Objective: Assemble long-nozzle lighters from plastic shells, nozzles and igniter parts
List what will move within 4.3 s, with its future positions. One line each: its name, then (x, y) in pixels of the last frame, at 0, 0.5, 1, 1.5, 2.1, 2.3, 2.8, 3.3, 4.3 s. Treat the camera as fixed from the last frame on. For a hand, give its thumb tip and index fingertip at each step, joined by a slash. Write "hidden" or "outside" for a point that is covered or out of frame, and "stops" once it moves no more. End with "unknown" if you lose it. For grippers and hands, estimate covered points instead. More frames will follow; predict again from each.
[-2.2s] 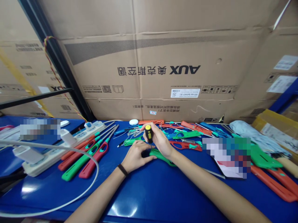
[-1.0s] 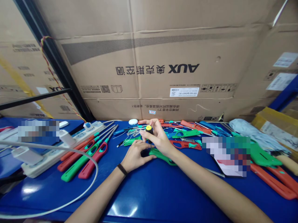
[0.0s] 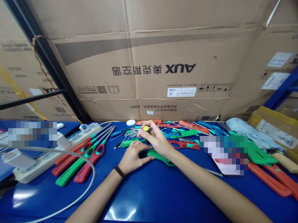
green long-nozzle lighter: (166, 160) (166, 161) (171, 160) (169, 160) (172, 161) (171, 163) (171, 169) (171, 164) (172, 165)
left hand: (154, 158)/(154, 149) (154, 157)/(154, 148) (154, 158)/(153, 148) (151, 149)/(152, 150) (155, 157)/(156, 149) (153, 152)/(157, 151) (156, 164)/(157, 150) (152, 152)/(157, 152) (152, 154)/(157, 153)
right hand: (141, 130)/(143, 130) (139, 132)/(143, 128) (141, 139)/(143, 136) (135, 125)/(139, 129) (139, 133)/(145, 133) (137, 126)/(147, 131) (146, 137)/(143, 134) (133, 127)/(144, 133) (137, 139)/(135, 127)

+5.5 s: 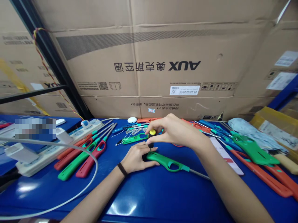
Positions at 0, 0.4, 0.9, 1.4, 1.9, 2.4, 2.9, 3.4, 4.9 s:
black and yellow screwdriver: (152, 137) (143, 142) (149, 144) (141, 145) (226, 126) (253, 132) (234, 132) (223, 134) (174, 160)
green long-nozzle lighter: (172, 165) (171, 172) (165, 178) (169, 172) (172, 166) (158, 152) (153, 139) (155, 144) (152, 143)
left hand: (158, 164)/(158, 149) (155, 156)/(156, 152) (153, 151)/(152, 154) unknown
right hand: (150, 138)/(150, 137) (124, 137)/(147, 140) (147, 150)/(135, 140) (126, 154)/(142, 146) (233, 115)/(214, 124) (274, 119)/(245, 127) (241, 120)/(227, 130) (221, 122)/(214, 133) (164, 166)/(171, 161)

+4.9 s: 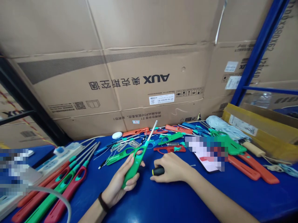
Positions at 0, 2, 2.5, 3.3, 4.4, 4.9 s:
black and yellow screwdriver: (162, 171) (158, 154) (156, 147) (168, 142) (154, 172) (151, 182)
green long-nozzle lighter: (139, 158) (61, 176) stops
green lighter shell half: (119, 157) (119, 157) (135, 161) (138, 172) (134, 174) (134, 174)
green lighter shell half: (171, 138) (171, 138) (171, 138) (165, 144) (147, 164) (144, 166)
left hand: (135, 157)/(140, 153) (119, 162)/(120, 156) (140, 167)/(147, 156) (140, 190)/(135, 169) (134, 164)/(130, 166) (120, 151)/(122, 146)
right hand: (152, 180)/(160, 173) (159, 163)/(160, 158) (158, 158)/(160, 154) (173, 147)/(169, 144) (157, 177)/(155, 172) (150, 194)/(145, 178)

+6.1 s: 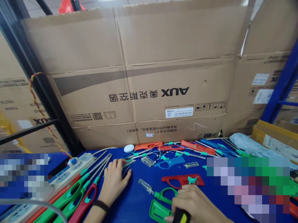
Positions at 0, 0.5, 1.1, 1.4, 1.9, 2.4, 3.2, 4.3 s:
black and yellow screwdriver: (183, 216) (183, 196) outside stops
black igniter with white wires: hidden (127, 165) (131, 169) (126, 171) (145, 177) (144, 174) (152, 180) (150, 177)
metal nozzle with green collar: (142, 154) (142, 154) (142, 154) (141, 157) (175, 169) (182, 169) (182, 174) (181, 173)
left hand: (129, 168)/(127, 166) (134, 168)/(133, 171) (132, 172)/(136, 170) (126, 171)/(130, 169) (146, 179)/(151, 176) (142, 176)/(145, 173) (157, 193)/(154, 170) (146, 181)/(155, 168)
right hand: (169, 220)/(175, 218) (179, 207)/(178, 193) (161, 177)/(156, 164) (143, 160)/(138, 158) (167, 173)/(162, 165) (175, 169)/(171, 167) (173, 177)/(170, 174) (169, 179)/(168, 172)

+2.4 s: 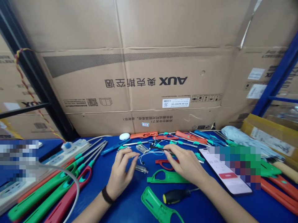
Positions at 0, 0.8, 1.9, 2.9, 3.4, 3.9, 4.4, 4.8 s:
black igniter with white wires: (137, 156) (145, 161) (143, 159) (140, 165) (137, 165) (141, 169) (139, 171) (139, 166)
metal nozzle with green collar: (175, 155) (174, 158) (173, 159) (174, 163) (172, 164) (172, 166) (171, 167) (168, 167)
left hand: (135, 158)/(139, 156) (150, 174)/(147, 154) (139, 163)/(149, 152) (145, 166)/(149, 165) (146, 164)/(144, 166) (152, 166)/(150, 173) (153, 169)/(153, 173) (151, 164)/(151, 167)
right hand: (167, 153)/(164, 151) (165, 158)/(162, 156) (161, 161)/(161, 155) (159, 167)/(157, 158) (157, 172)/(154, 155) (159, 169)/(156, 147) (158, 176)/(154, 153) (156, 177)/(152, 150)

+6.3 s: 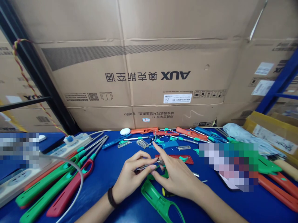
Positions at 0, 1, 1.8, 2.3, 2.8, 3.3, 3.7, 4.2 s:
black igniter with white wires: (143, 167) (138, 153) (132, 151) (132, 149) (132, 145) (133, 148) (134, 151) (135, 161)
metal nozzle with green collar: (171, 167) (170, 157) (178, 171) (179, 170) (178, 169) (178, 172) (179, 173) (178, 177)
left hand: (154, 166)/(159, 159) (143, 153)/(144, 154) (147, 151)/(147, 149) (148, 150)/(151, 150) (149, 147)/(148, 147) (148, 150)/(152, 149) (150, 155)/(156, 153) (152, 163)/(159, 162)
right hand: (155, 172)/(154, 143) (160, 156)/(159, 152) (164, 158)/(163, 164) (167, 154)/(163, 164) (165, 155)/(162, 162) (163, 158)/(164, 163) (164, 160)/(163, 161) (161, 160)/(161, 168)

